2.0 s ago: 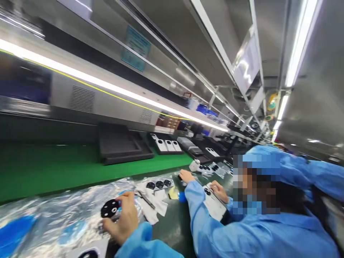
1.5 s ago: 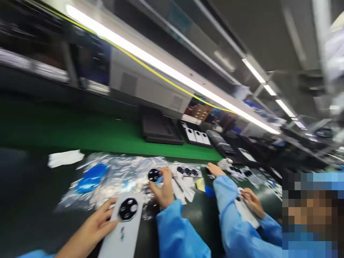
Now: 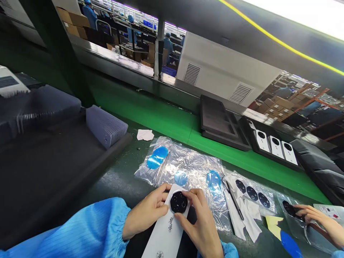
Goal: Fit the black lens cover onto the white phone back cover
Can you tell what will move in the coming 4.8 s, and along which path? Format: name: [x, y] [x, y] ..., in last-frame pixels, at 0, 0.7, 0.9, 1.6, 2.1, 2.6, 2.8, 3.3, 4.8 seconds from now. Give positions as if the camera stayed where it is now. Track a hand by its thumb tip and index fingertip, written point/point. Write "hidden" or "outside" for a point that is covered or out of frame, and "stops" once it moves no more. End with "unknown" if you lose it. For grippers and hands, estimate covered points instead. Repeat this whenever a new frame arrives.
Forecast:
black lens cover: [178, 202] [178, 203] [179, 203] [177, 206] [175, 208] [176, 209] [176, 209] [175, 207] [172, 204]
white phone back cover: [168, 229] [167, 231] [167, 231] [165, 234] [159, 235] [157, 235] [158, 235] [157, 234] [154, 232]
left hand: [172, 210]/[177, 192] [172, 211]/[177, 194] [173, 213]/[177, 195] [178, 198]/[177, 196] [173, 194]/[174, 201] [176, 202]/[179, 199] [178, 202]/[180, 196] [179, 199]/[177, 199] [180, 213]/[175, 191]
right hand: [181, 211]/[180, 195] [181, 213]/[179, 196] [181, 214]/[179, 196] [177, 216]/[180, 198] [171, 219]/[181, 202] [169, 212]/[181, 202] [167, 216]/[180, 201] [188, 198]/[189, 193] [177, 202]/[172, 206]

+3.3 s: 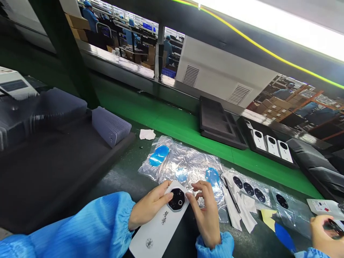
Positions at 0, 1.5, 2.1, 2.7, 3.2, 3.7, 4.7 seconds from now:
black lens cover: [176, 199] [173, 196] [176, 192] [175, 191] [176, 192] [175, 192] [181, 186]
white phone back cover: [161, 222] [158, 221] [164, 217] [174, 217] [177, 215] [173, 221] [174, 208]
left hand: [180, 191]/[178, 192] [181, 204]/[176, 186] [180, 191]/[176, 187] [176, 183]/[172, 177] [175, 180]/[175, 178] [178, 190]/[175, 177] [140, 201]/[143, 198]
right hand: [188, 191]/[189, 187] [178, 194]/[174, 199] [175, 198]/[172, 188] [182, 193]/[173, 194] [182, 193]/[171, 194] [183, 192]/[175, 196] [181, 194]/[177, 186]

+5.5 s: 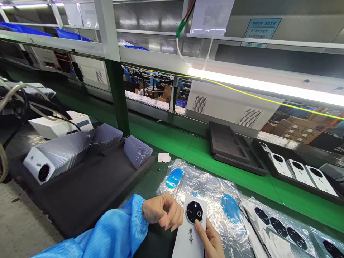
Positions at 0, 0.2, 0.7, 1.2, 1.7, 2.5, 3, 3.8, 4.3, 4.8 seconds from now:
black lens cover: [195, 212] [195, 212] [194, 212] [192, 213] [203, 214] [193, 233] [189, 228] [240, 246] [246, 245] [257, 251]
white phone back cover: [190, 238] [190, 238] [190, 239] [189, 240] [197, 243] outside [184, 247] outside outside outside
left hand: [164, 221]/[160, 223] [159, 231]/[159, 228] [156, 225]/[156, 230] [154, 220]/[154, 227] [191, 202]/[188, 194] [196, 215]/[191, 221] unknown
right hand: [195, 219]/[189, 214] [195, 219]/[189, 214] [195, 219]/[189, 214] [194, 221]/[188, 217] [211, 220]/[198, 223] [205, 225]/[200, 231] [198, 244]/[187, 238] outside/[250, 252] outside outside

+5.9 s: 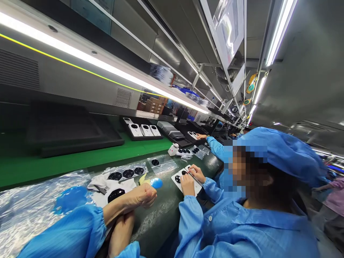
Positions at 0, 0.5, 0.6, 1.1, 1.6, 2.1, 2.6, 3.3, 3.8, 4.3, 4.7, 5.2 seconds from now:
black lens cover: [116, 196] [107, 196] [105, 196] outside outside outside outside outside outside outside outside outside
white phone back cover: [109, 220] [91, 231] [86, 234] outside outside outside outside outside outside outside outside outside
left hand: [152, 190]/[142, 200] [113, 236]/[107, 238] outside unknown

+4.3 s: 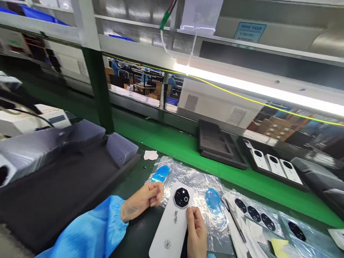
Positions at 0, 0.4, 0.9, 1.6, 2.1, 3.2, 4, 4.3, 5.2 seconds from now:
black lens cover: [182, 198] [178, 200] [178, 204] [175, 206] [175, 206] [174, 209] [172, 217] [170, 212] [182, 204]
white phone back cover: [174, 222] [171, 227] [170, 227] [167, 230] [167, 231] [166, 237] [165, 243] [164, 240] [175, 225]
left hand: [161, 189]/[155, 200] [174, 193]/[174, 183] [175, 194]/[175, 186] [176, 206]/[171, 186] [170, 197]/[172, 184] [168, 197]/[172, 191] [172, 201]/[171, 205] [173, 194]/[168, 202] [178, 210]/[175, 208]
right hand: [190, 207]/[185, 220] [186, 208]/[183, 221] [179, 208]/[177, 207] [176, 210]/[176, 206] [177, 209]/[177, 204] [178, 208]/[175, 200] [176, 206]/[171, 204] [178, 205]/[171, 214] [186, 210]/[186, 228]

